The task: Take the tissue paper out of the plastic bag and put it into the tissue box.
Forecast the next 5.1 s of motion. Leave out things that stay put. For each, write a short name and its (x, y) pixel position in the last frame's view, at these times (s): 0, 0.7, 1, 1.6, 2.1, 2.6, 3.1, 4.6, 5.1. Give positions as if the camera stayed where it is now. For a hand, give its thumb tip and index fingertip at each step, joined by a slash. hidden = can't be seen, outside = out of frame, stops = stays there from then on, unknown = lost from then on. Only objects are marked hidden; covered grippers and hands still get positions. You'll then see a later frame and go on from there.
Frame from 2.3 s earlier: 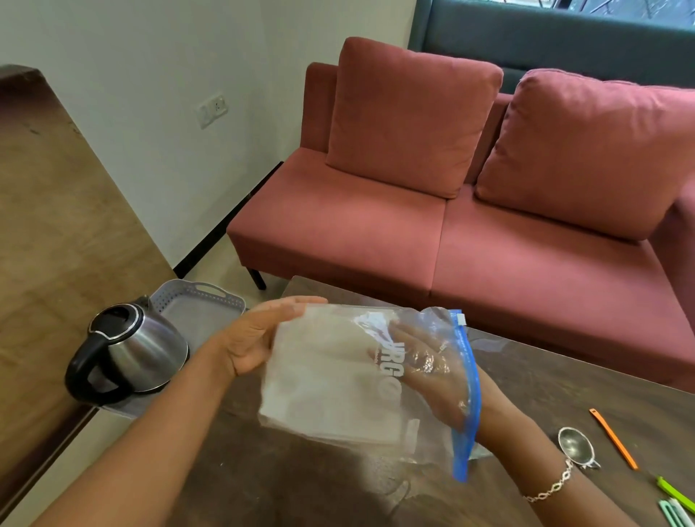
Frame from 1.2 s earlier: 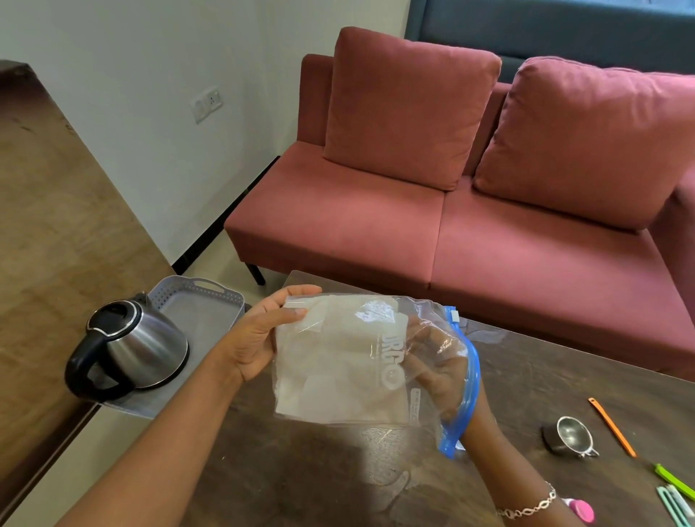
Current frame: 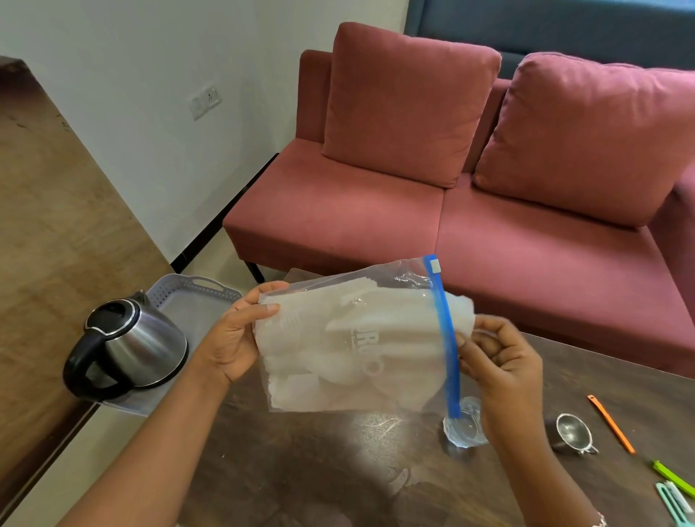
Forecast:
clear zip bag of tissues with blue seal: (356, 342) (335, 342) (327, 343) (321, 375) (277, 446) (288, 432) (293, 436) stops
white tissue sheet: (407, 331) (451, 321) (481, 285) (348, 359) (300, 407) (301, 344) (302, 352) (362, 346) (379, 363)
left hand: (277, 310)/(288, 287) (264, 322)/(273, 299) (249, 329)/(259, 307) (254, 412)/(257, 400) (209, 464)/(212, 467) (220, 427)/(217, 429) (282, 380)/(292, 362) (311, 338)/(319, 330) (360, 351)/(359, 320)
right hand: (456, 335)/(463, 326) (470, 307)/(467, 291) (471, 268)/(476, 262) (344, 340)/(349, 336) (294, 391)/(297, 382) (321, 338)/(314, 335) (319, 330)/(311, 317) (417, 336)/(413, 328) (403, 323)/(395, 321)

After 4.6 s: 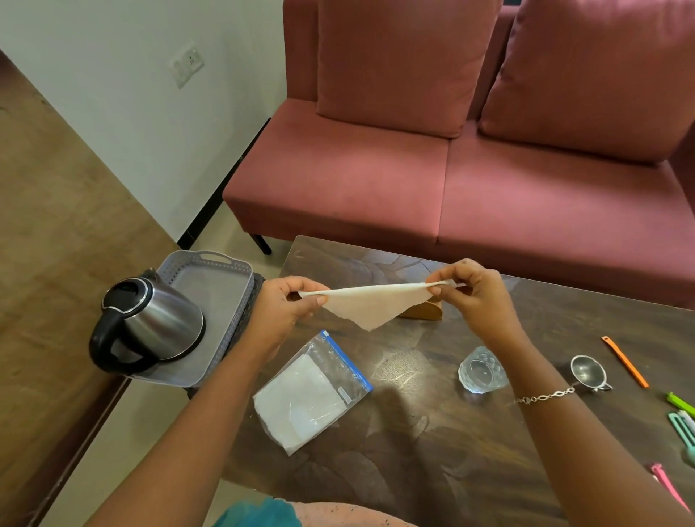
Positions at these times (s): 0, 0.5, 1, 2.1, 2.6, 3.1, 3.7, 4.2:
white tissue sheet: (375, 302) (393, 317) (394, 319) (411, 303) (417, 283) (405, 298) (403, 302) (400, 318)
brown wooden tissue holder: (421, 311) (421, 311) (421, 311) (421, 311) (421, 311) (421, 311) (402, 304) (397, 322)
left hand: (323, 299)/(330, 290) (373, 306)/(370, 276) (388, 298)/(396, 289) (369, 306)/(372, 300) (367, 329)/(361, 314) (357, 339)/(354, 325) (367, 353)/(363, 339) (367, 371)/(363, 355)
right hand: (430, 288)/(426, 280) (415, 275)/(407, 274) (413, 260)/(398, 263) (438, 289)/(438, 289) (447, 271)/(438, 269) (430, 286)/(422, 284) (411, 313)/(416, 275) (420, 316)/(414, 305)

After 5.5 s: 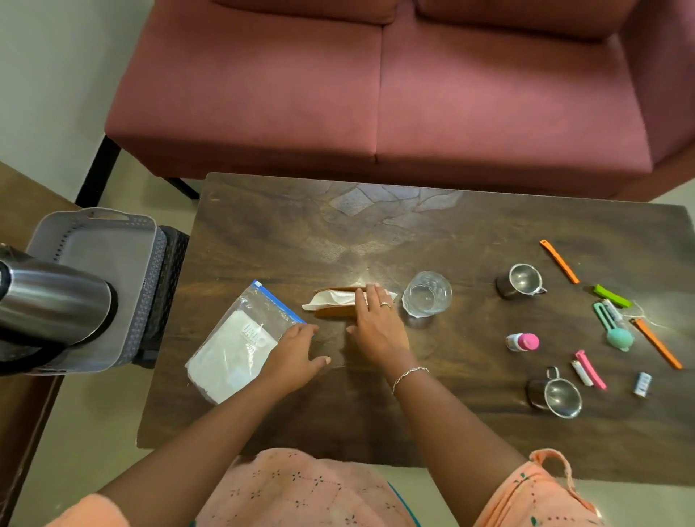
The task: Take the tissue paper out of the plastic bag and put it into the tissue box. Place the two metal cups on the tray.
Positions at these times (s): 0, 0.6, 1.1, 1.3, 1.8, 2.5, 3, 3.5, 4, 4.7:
small steel cup with handle: (520, 281) (520, 281) (520, 281) (520, 281) (520, 281) (520, 281) (525, 267) (454, 258) (239, 279) (104, 270)
small steel cup with handle: (556, 396) (556, 396) (556, 396) (556, 396) (562, 403) (585, 400) (628, 308) (571, 272) (360, 267) (194, 252)
left hand: (331, 350)/(319, 318) (363, 381)/(356, 356) (453, 364)/(439, 343) (495, 345)/(477, 332) (559, 315)/(553, 313) (558, 289)/(550, 288) (528, 288)/(546, 288) (452, 285)/(472, 293) (231, 319)/(249, 322) (99, 309)/(123, 306)
right hand: (351, 323)/(363, 286) (444, 373)/(471, 344) (598, 392)/(580, 380) (582, 379)/(557, 365) (592, 387)/(579, 388) (611, 408)/(610, 415) (618, 333)/(614, 335) (546, 297)/(541, 297) (347, 303)/(334, 302) (192, 284)/(174, 288)

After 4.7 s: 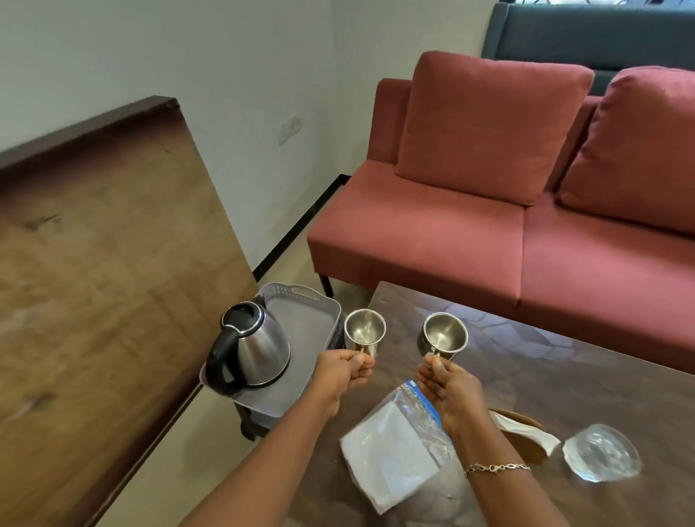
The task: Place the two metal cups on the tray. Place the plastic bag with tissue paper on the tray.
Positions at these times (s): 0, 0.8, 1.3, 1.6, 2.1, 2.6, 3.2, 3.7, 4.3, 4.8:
small steel cup with handle: (365, 330) (282, 272) (261, 276) (272, 289) (278, 299) stops
small steel cup with handle: (443, 336) (340, 291) (298, 289) (298, 298) (302, 306) stops
left hand: (362, 357)/(372, 361) (271, 289)/(279, 295) (252, 289)/(257, 295) (263, 302)/(268, 307) (268, 312)/(273, 316) (258, 308)/(258, 308) (278, 293)/(280, 285) (392, 408)/(392, 386) (378, 428)/(374, 404) (363, 455)/(358, 423)
right hand: (430, 359)/(422, 358) (328, 311)/(321, 308) (289, 304)/(285, 305) (289, 311)/(286, 314) (291, 321)/(289, 324) (300, 315)/(300, 323) (362, 350)/(359, 352) (448, 425)/(443, 425) (413, 454)/(421, 472) (397, 454)/(402, 457)

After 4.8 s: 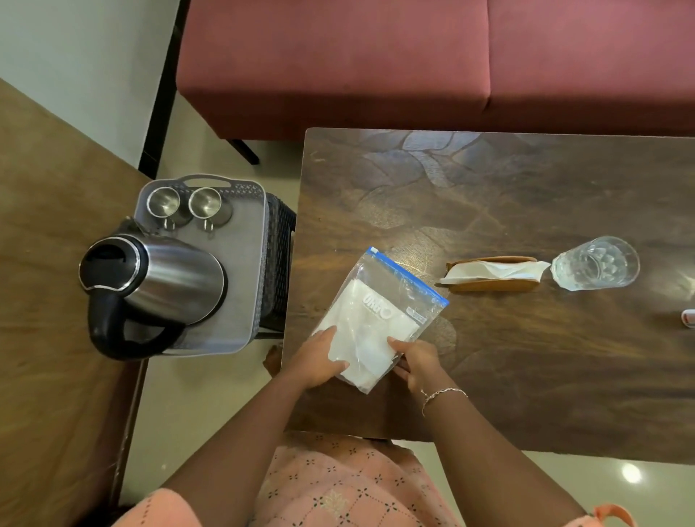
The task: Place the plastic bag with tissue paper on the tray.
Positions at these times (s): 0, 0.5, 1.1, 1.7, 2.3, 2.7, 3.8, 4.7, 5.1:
clear zip bag of tissues with blue seal: (378, 321) (378, 246) (411, 49) hidden hidden hidden hidden hidden hidden
left hand: (348, 359)/(333, 323) (341, 310)/(307, 267) (327, 171)/(321, 125) unknown
right hand: (384, 342)/(390, 339) (408, 252)/(410, 252) outside unknown

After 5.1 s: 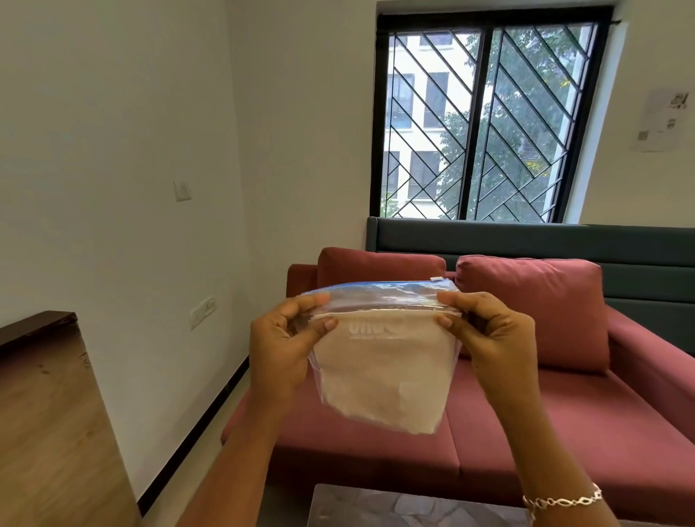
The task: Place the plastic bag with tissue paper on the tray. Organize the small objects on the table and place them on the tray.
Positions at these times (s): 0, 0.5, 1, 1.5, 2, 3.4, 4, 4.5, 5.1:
clear zip bag of tissues with blue seal: (384, 356) (383, 364) (371, 370) (329, 389) (236, 450) outside outside outside outside
left hand: (337, 317)/(329, 293) (338, 299)/(335, 304) (327, 327)/(312, 302) (298, 367)/(295, 343) (196, 436)/(200, 413) outside outside outside outside
right hand: (436, 316)/(437, 292) (436, 311)/(442, 304) (417, 341)/(421, 311) (373, 370)/(386, 312) (276, 462)/(267, 418) outside outside outside outside

